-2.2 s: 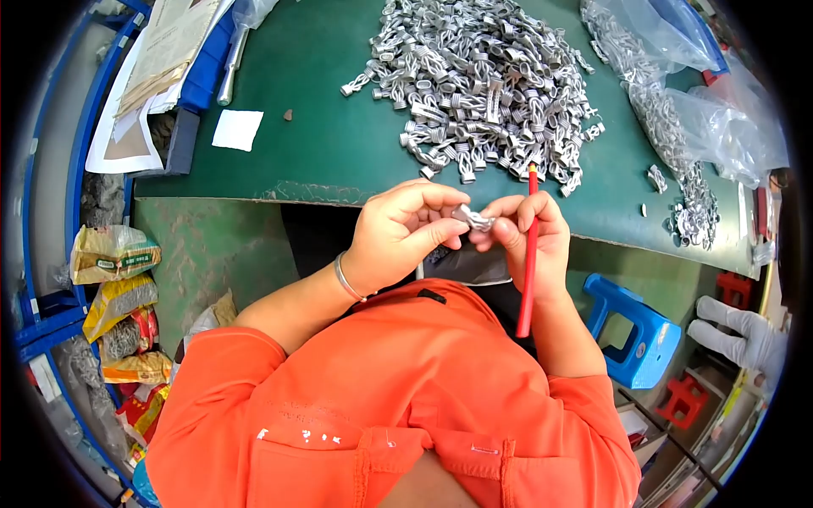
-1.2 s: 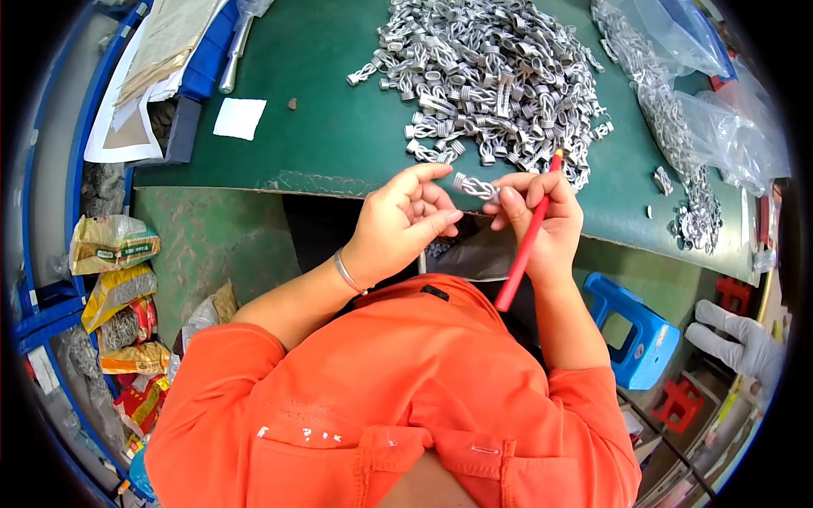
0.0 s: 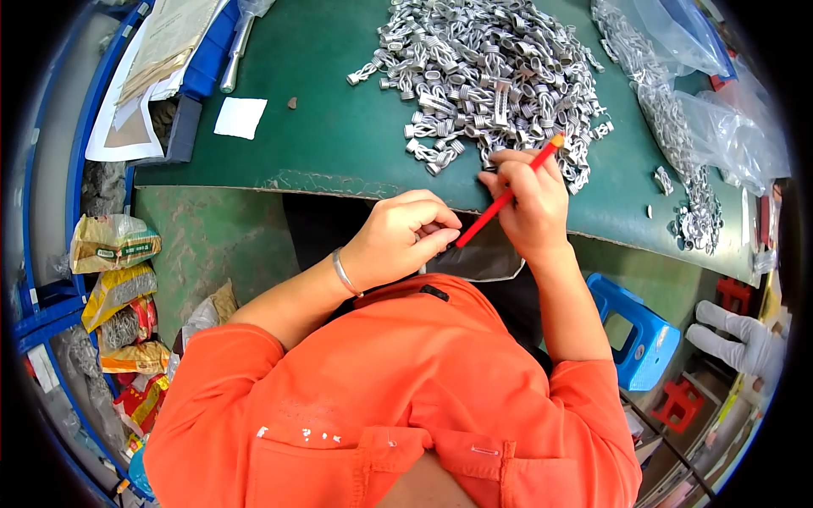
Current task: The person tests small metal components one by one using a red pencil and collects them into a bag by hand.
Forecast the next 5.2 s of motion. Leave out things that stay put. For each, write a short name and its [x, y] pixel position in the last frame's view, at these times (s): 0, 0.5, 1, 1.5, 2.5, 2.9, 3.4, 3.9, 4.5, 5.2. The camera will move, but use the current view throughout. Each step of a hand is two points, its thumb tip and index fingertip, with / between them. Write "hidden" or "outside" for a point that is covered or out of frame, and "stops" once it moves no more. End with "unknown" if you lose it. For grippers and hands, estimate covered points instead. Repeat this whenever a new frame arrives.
red pencil: [509, 192] [537, 233] [527, 245] [523, 207] [556, 260] [565, 259] [546, 180] [573, 222] [469, 130] [519, 202]
small silver metal component: hidden [480, 196] [486, 215] hidden hidden hidden hidden hidden hidden hidden
small silver metal component: hidden hidden [503, 169] [504, 172] [531, 234] [519, 209] [495, 196] [468, 182] [370, 188] [394, 172]
small silver metal component: hidden hidden hidden hidden hidden hidden hidden [519, 184] [381, 179] hidden
left hand: [449, 236]/[453, 227] [459, 205]/[466, 178] [470, 231]/[476, 206] [460, 239]/[467, 220] [512, 242]/[520, 219] [488, 191]/[501, 184] [481, 190]/[484, 192] [505, 194]/[504, 169] [379, 144]/[388, 145] [451, 184]/[451, 164]
right hand: [495, 176]/[503, 172] [512, 190]/[534, 199] [495, 226]/[530, 227] [498, 195]/[521, 194] [520, 238]/[550, 246] [520, 234]/[554, 246] [525, 168]/[548, 164] [542, 187]/[566, 187] [458, 117]/[458, 110] [479, 170]/[488, 156]

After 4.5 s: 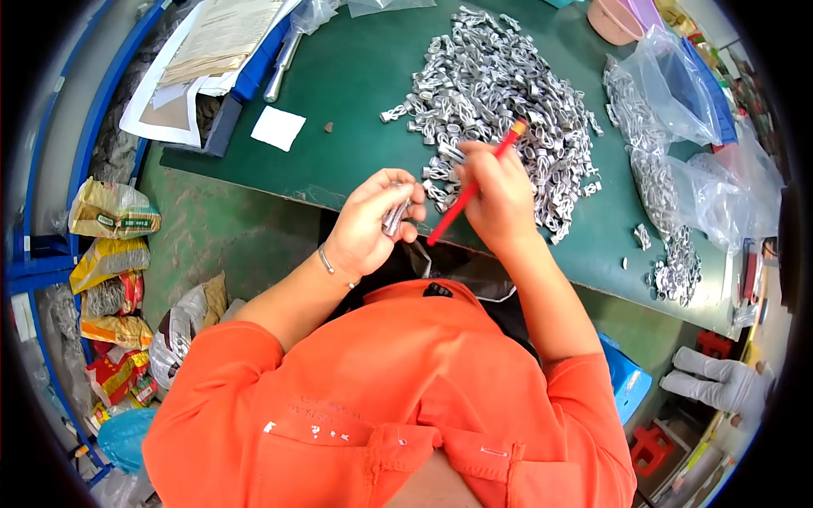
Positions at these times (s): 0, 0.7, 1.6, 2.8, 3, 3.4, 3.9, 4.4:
red pencil: [476, 183] [507, 246] [481, 245] [612, 139] [617, 144] [606, 256] [554, 293] [551, 306]
small silver metal component: [393, 218] [417, 212] hidden hidden hidden hidden hidden hidden
small silver metal component: hidden hidden hidden hidden hidden [556, 211] [508, 262] [515, 269]
left hand: [403, 183]/[410, 184] [456, 225]/[458, 210] [428, 163]/[507, 204] [446, 200]/[450, 195] [445, 197]/[450, 192] [479, 234]/[489, 197] [492, 266]/[502, 249] [493, 273]/[500, 256]
right hand: [469, 170]/[471, 167] [479, 216]/[487, 206] [454, 233]/[467, 223] [615, 133]/[619, 126] [617, 133]/[623, 129] [573, 220]/[586, 226] [523, 265]/[536, 262] [516, 283]/[557, 281]

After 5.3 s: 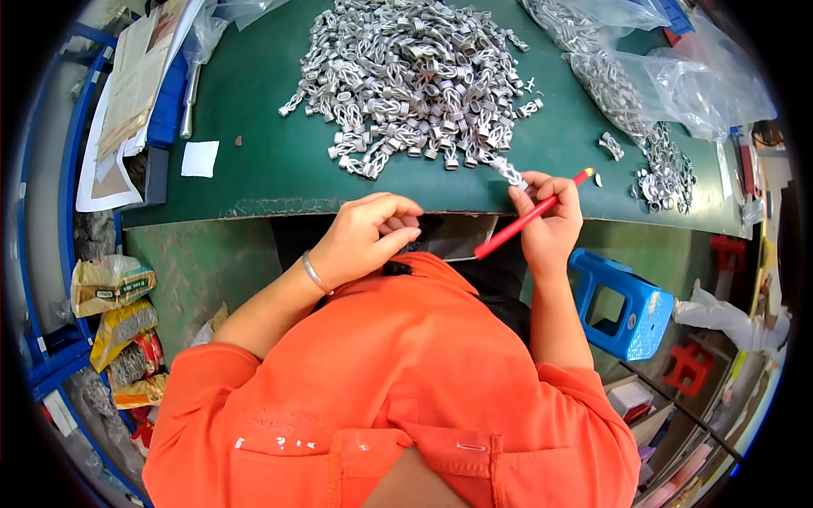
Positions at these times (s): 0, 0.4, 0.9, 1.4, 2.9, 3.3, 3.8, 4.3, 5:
red pencil: [535, 213] [494, 243] [499, 252] [512, 209] [498, 192] [504, 230] [495, 246] [469, 181] [484, 231]
small silver metal component: [509, 173] [448, 213] [434, 224] hidden hidden hidden hidden hidden hidden
small silver metal component: hidden [488, 160] [488, 160] [479, 183] hidden hidden hidden hidden hidden
small silver metal component: hidden [469, 154] [469, 154] [469, 154] [477, 155] [439, 207] [435, 218] hidden hidden
small silver metal component: hidden hidden hidden hidden hidden hidden hidden [455, 153] [435, 204]
left hand: [410, 232]/[417, 213] [422, 220]/[425, 202] [410, 231]/[417, 214] [414, 231]/[419, 210] [405, 234]/[409, 221] [420, 221]/[425, 192] [413, 234]/[417, 212] [405, 240]/[409, 223] [414, 219]/[417, 194]
right hand: [513, 189]/[538, 194] [461, 226]/[490, 218] [465, 231]/[499, 231] [491, 191]/[514, 195] [480, 174]/[496, 172] [469, 202]/[487, 202] [465, 223]/[494, 220] [449, 172]/[463, 167] [453, 212]/[480, 205]

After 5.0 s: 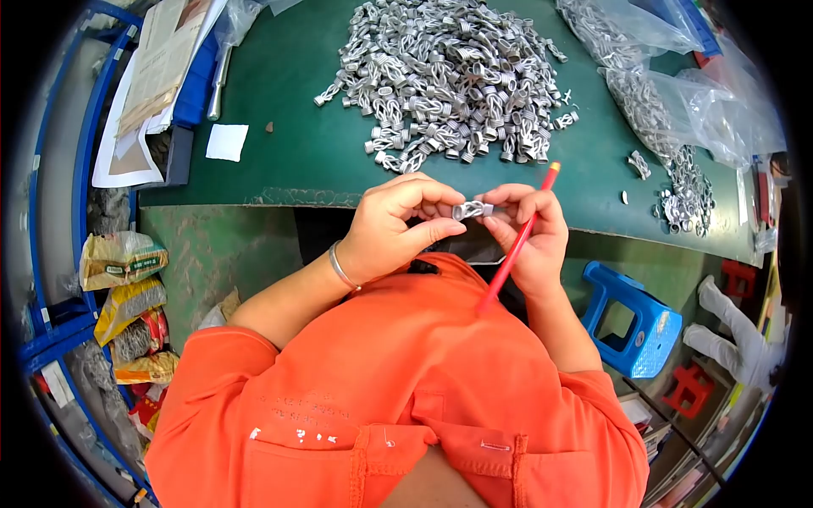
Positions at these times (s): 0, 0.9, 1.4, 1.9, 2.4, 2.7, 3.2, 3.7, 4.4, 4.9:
red pencil: [518, 240] [499, 177] [527, 220] [515, 240] [512, 248] [510, 182] [542, 228] [526, 244] [536, 226] [517, 242]
small silver metal component: hidden hidden [469, 192] [467, 212] [457, 231] hidden hidden hidden hidden hidden
small silver metal component: hidden hidden hidden [489, 147] [489, 147] [491, 148] [477, 195] [475, 208] hidden hidden
small silver metal component: hidden hidden hidden hidden hidden hidden [503, 159] [503, 159] [484, 189] [467, 208]
left hand: [451, 222]/[456, 197] [436, 229]/[439, 217] [452, 221]/[455, 189] [447, 226]/[452, 203] [437, 238]/[441, 224] [440, 237]/[443, 226] [450, 209]/[455, 187] [450, 223]/[456, 203] [447, 223]/[450, 178] [445, 216]/[447, 199]
right hand: [490, 218]/[517, 214] [486, 167]/[494, 161] [495, 180]/[517, 186] [484, 220]/[510, 217] [480, 237]/[513, 236] [494, 167]/[509, 165] [507, 192]/[529, 199] [498, 220]/[530, 221] [512, 188]/[532, 194] [486, 219]/[514, 214]

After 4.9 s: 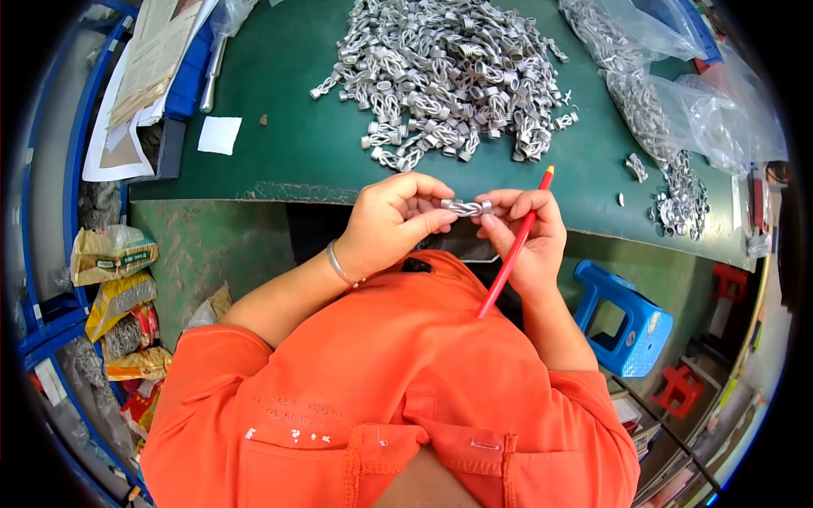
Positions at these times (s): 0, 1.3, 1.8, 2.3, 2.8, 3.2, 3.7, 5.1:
red pencil: [516, 243] outside [492, 71] [512, 216] [515, 244] [506, 245] [518, 254] [511, 249]
small silver metal component: hidden hidden hidden [457, 172] [465, 214] [470, 220] [472, 223] hidden
small silver metal component: hidden hidden hidden hidden [490, 163] [490, 163] [490, 163] [468, 225]
left hand: [443, 215]/[446, 197] [372, 154]/[369, 150] [402, 174]/[394, 154] [438, 196]/[442, 168] [448, 224]/[451, 201] [455, 231]/[462, 208] [450, 234]/[455, 212] [446, 234]/[452, 217]
right hand: [485, 219]/[514, 214] outside [471, 69]/[490, 54] [475, 186]/[504, 196] [490, 214]/[507, 211] [481, 228]/[506, 226] [479, 238]/[522, 230] [487, 231]/[515, 235]

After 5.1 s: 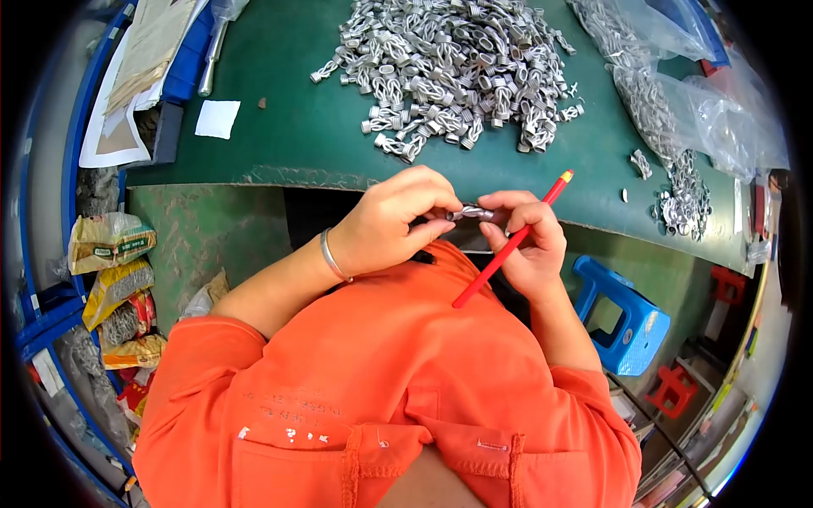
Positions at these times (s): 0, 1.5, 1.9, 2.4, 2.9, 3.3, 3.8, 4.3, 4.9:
red pencil: [513, 240] [526, 232] [497, 204] [494, 185] [504, 220] [519, 233] [481, 151] [524, 198] [524, 222]
small silver metal component: hidden [473, 199] [434, 209] hidden hidden hidden hidden hidden hidden
small silver metal component: hidden hidden hidden [454, 149] [451, 192] [466, 198] hidden hidden hidden
small silver metal component: hidden hidden hidden hidden hidden hidden hidden [477, 162] [471, 184]
left hand: [447, 222]/[454, 205] [445, 212]/[451, 189] [425, 216]/[432, 202] [428, 199]/[432, 165] [434, 182]/[442, 164] [448, 215]/[451, 187] [431, 221]/[434, 210] [437, 207]/[444, 181] [444, 199]/[449, 171]
right hand: [489, 220]/[518, 226] [485, 216]/[530, 211] [470, 192]/[492, 192] [463, 168]/[490, 156] [470, 193]/[487, 187] [481, 212]/[518, 210] [451, 152]/[469, 144] [502, 162]/[519, 168] [486, 202]/[528, 202]

